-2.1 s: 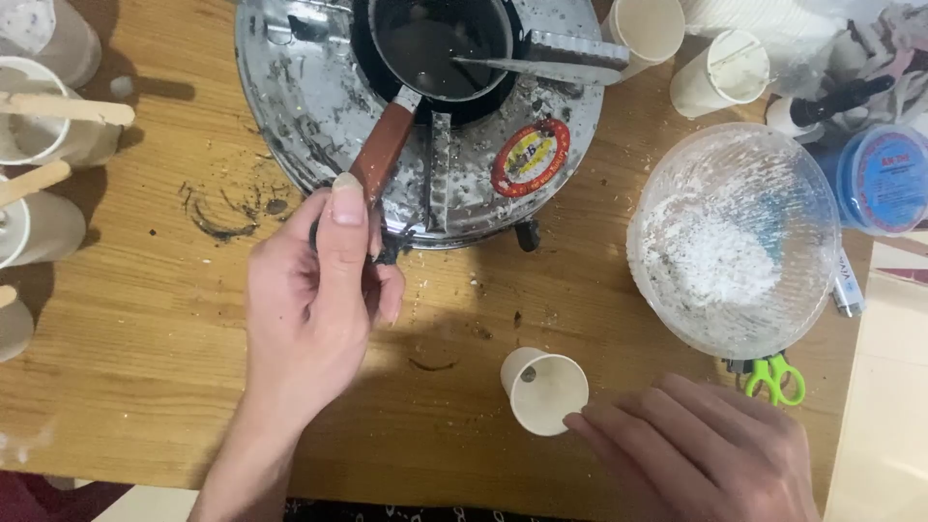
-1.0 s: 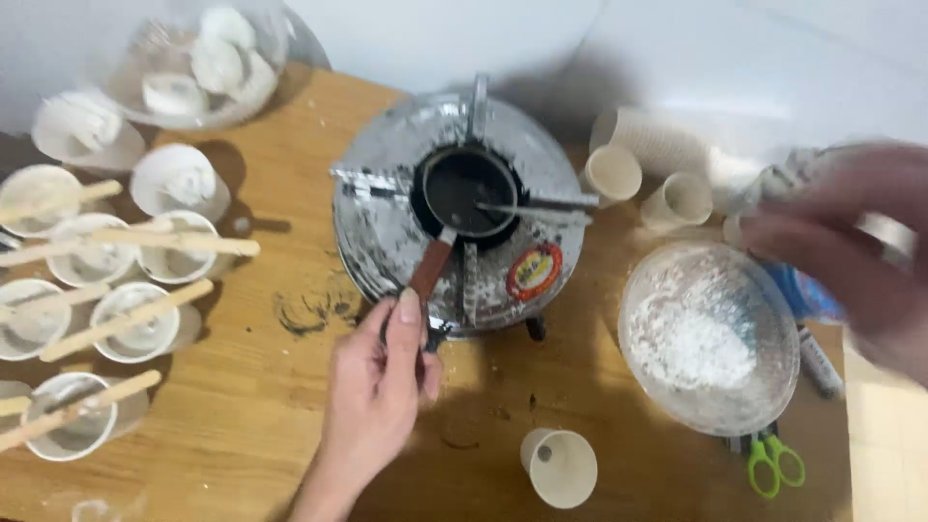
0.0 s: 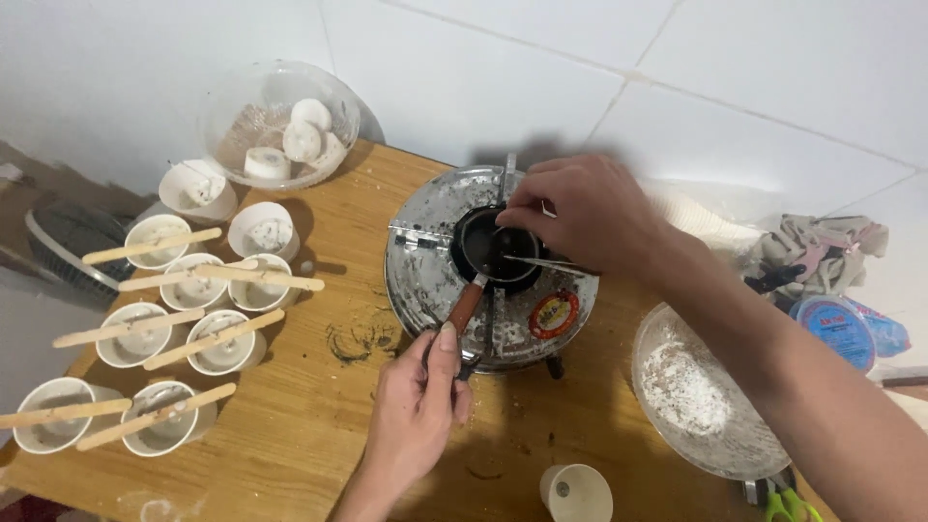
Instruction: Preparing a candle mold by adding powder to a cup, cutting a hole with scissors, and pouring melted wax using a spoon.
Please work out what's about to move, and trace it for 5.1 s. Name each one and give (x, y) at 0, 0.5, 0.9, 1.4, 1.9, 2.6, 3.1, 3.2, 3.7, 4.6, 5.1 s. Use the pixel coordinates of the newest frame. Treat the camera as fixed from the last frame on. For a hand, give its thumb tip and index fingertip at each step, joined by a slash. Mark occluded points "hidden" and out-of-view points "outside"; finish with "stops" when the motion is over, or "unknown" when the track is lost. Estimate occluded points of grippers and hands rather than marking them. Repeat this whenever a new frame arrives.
small saucepan with wooden handle: (499, 246) (500, 243) (501, 244) (502, 245) (501, 232) (504, 223) (502, 236) (501, 236) (501, 235) (513, 238) (512, 241)
white candle wick: (502, 232) (502, 233) (506, 229) (512, 227) (530, 214) (541, 201) (520, 215) stops
left hand: (451, 339)/(459, 385) (449, 336)/(460, 381) (448, 336)/(457, 381) (447, 335)/(458, 381) (432, 333)/(455, 372) (421, 314)/(434, 367) (416, 328)/(433, 379) (415, 328)/(432, 378) (418, 330)/(433, 378) (432, 334)/(448, 381) (430, 336)/(447, 381)
right hand: (502, 211)/(517, 216) (501, 212)/(525, 219) (503, 208)/(527, 213) (508, 209)/(531, 216) (545, 189)/(558, 198) (559, 179)/(576, 190) (524, 199)/(551, 204) (522, 199)/(551, 202) (508, 202)/(530, 205) (518, 193)/(540, 197) (517, 194)/(545, 197)

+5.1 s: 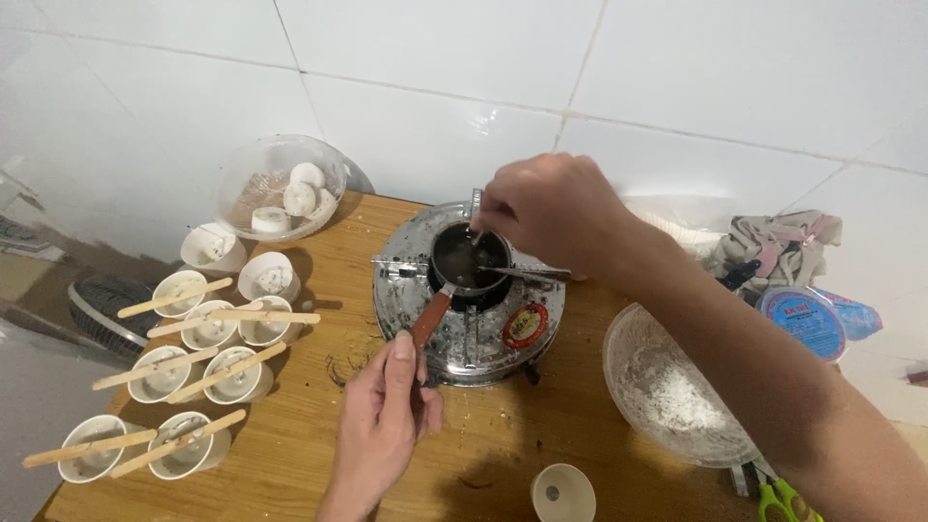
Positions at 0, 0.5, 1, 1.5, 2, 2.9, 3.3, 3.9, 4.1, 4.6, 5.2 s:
small saucepan with wooden handle: (471, 258) (471, 255) (475, 257) (475, 258) (472, 261) (463, 272) stops
white candle wick: (476, 239) (482, 240) (481, 244) (489, 237) (559, 429) (548, 478) (542, 480) (538, 478) (537, 479) (544, 478) (544, 468)
right hand: (474, 219)/(500, 219) (479, 215)/(512, 221) (477, 221)/(502, 226) (489, 216)/(514, 218) (569, 428)/(603, 425) (555, 472)/(576, 470) (550, 475)/(574, 476) (544, 475)/(577, 480) (542, 479)/(574, 480) (545, 493)/(572, 484) (582, 468)/(582, 445)

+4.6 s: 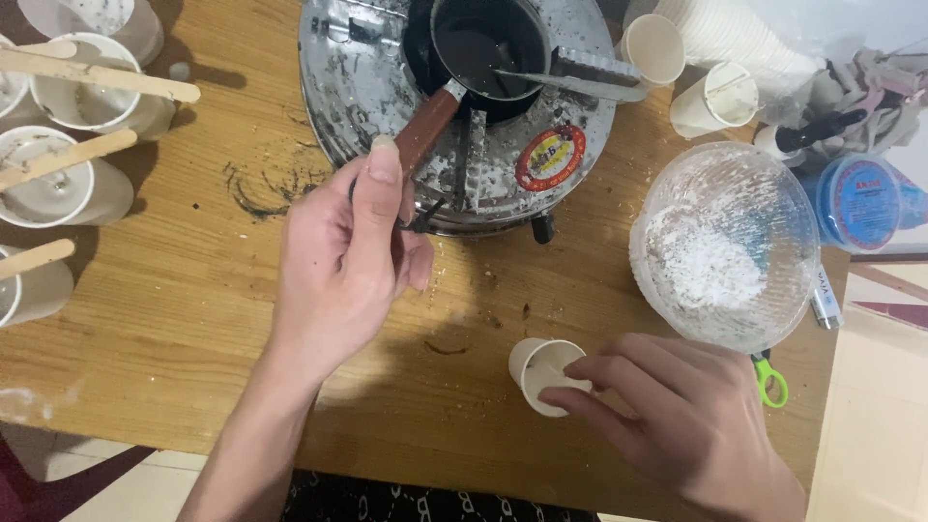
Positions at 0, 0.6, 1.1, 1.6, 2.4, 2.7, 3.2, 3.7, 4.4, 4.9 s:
white candle wick: (548, 368) (549, 356) (548, 354) (541, 355) (555, 369) (550, 374) (556, 376) (548, 375) (547, 375) (568, 381)
small round metal wick tab: (531, 362) (531, 362) (531, 362) (531, 362) hidden hidden (539, 367) (538, 363) (537, 363) (549, 371)
right hand: (550, 388)/(587, 381) (602, 361)/(607, 335) (567, 357)/(561, 327) (556, 358)/(556, 336) (564, 385)/(565, 372) (562, 393)/(561, 381) (574, 399)/(577, 384) (561, 399)/(564, 388) (560, 399)/(563, 388) (591, 408)/(593, 388)

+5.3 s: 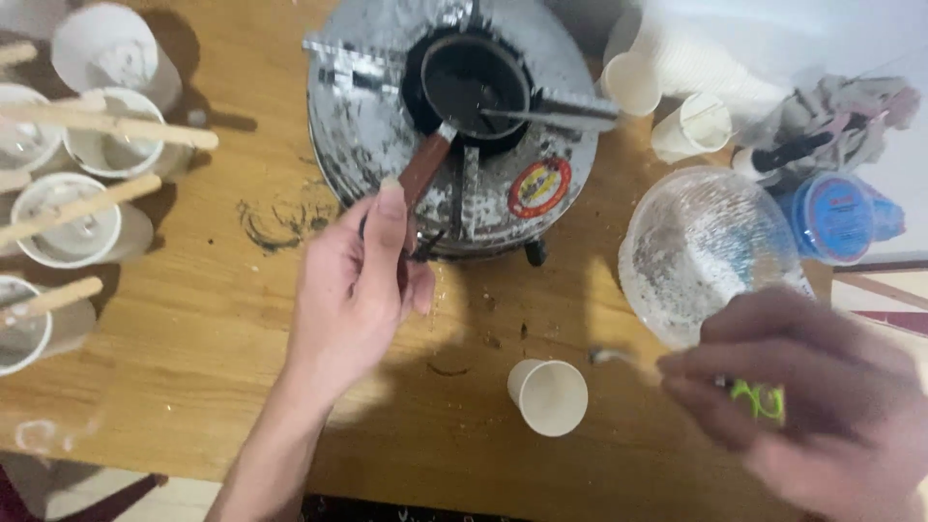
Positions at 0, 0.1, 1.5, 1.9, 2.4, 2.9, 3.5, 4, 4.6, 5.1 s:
long metal spoon: (544, 117) (544, 117) (544, 117) (544, 117) (544, 117) (544, 117) (544, 117) (544, 117) (553, 117) (559, 103)
white candle wick: (626, 360) (636, 308) (549, 379) (546, 380) (544, 389) (550, 388) (559, 384) (567, 382) stops
small round metal wick tab: (599, 355) (607, 303) (532, 378) (532, 379) (531, 379) (536, 380) stops
right hand: (672, 378)/(674, 361) (695, 320)/(687, 303) (565, 383)/(567, 381) (562, 390)/(559, 377) (562, 411)/(558, 394) (569, 408)/(567, 391) (577, 419)/(583, 388) (644, 437)/(647, 404) (580, 122)/(606, 127) (636, 62)/(629, 128)

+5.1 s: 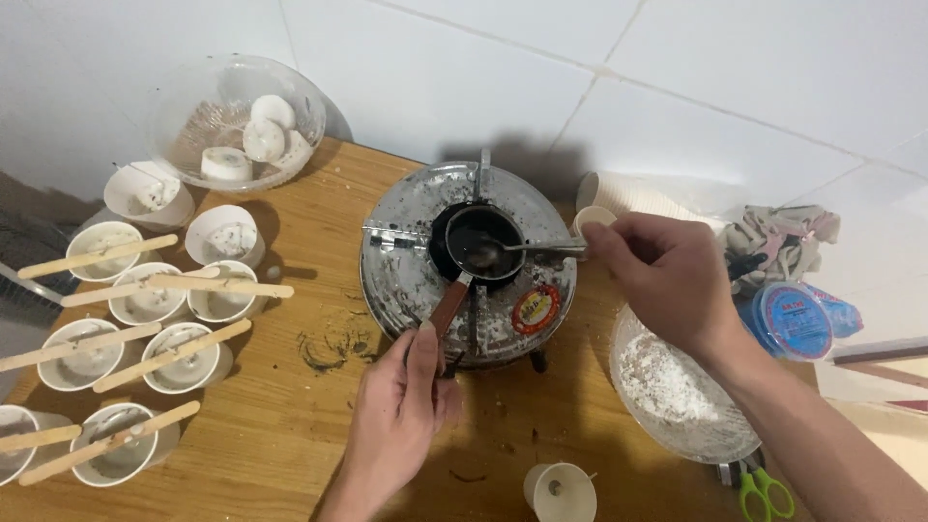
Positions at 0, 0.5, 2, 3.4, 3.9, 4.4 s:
long metal spoon: (544, 248) (569, 247) (577, 247) (626, 291) (661, 413) (645, 520)
right hand: (589, 229)/(593, 269) (623, 227)/(635, 280) (616, 220)/(617, 264) (694, 258)/(682, 305) (753, 384)/(759, 454) (736, 521)/outside

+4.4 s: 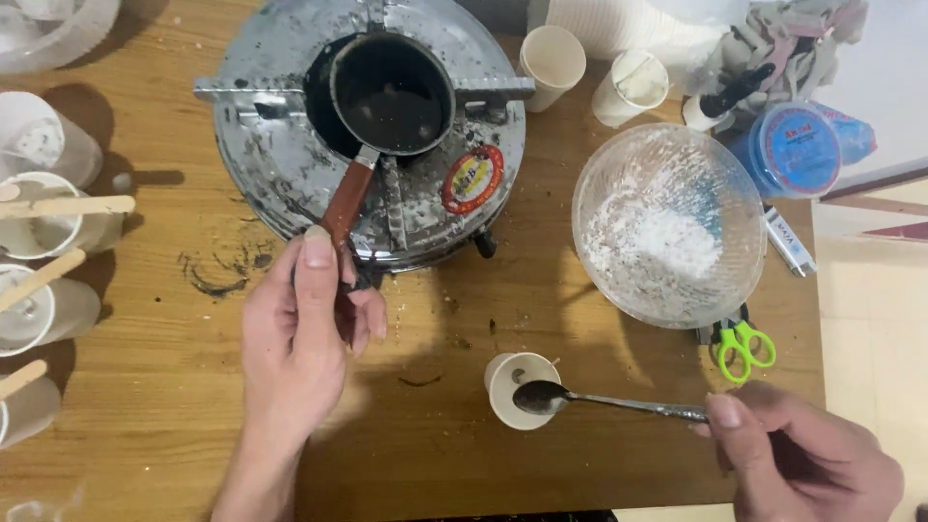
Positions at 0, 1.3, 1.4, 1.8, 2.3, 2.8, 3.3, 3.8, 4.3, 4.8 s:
long metal spoon: (616, 402) (647, 418) (647, 419) (648, 436) (654, 451) (656, 455) (653, 461) (642, 461) (684, 424) (670, 170)
right hand: (718, 389)/(713, 437) (766, 447)/(738, 479) (768, 450)/(741, 475) outside outside outside outside outside/(738, 519) (826, 506)/(804, 500) (845, 176)/(811, 229)

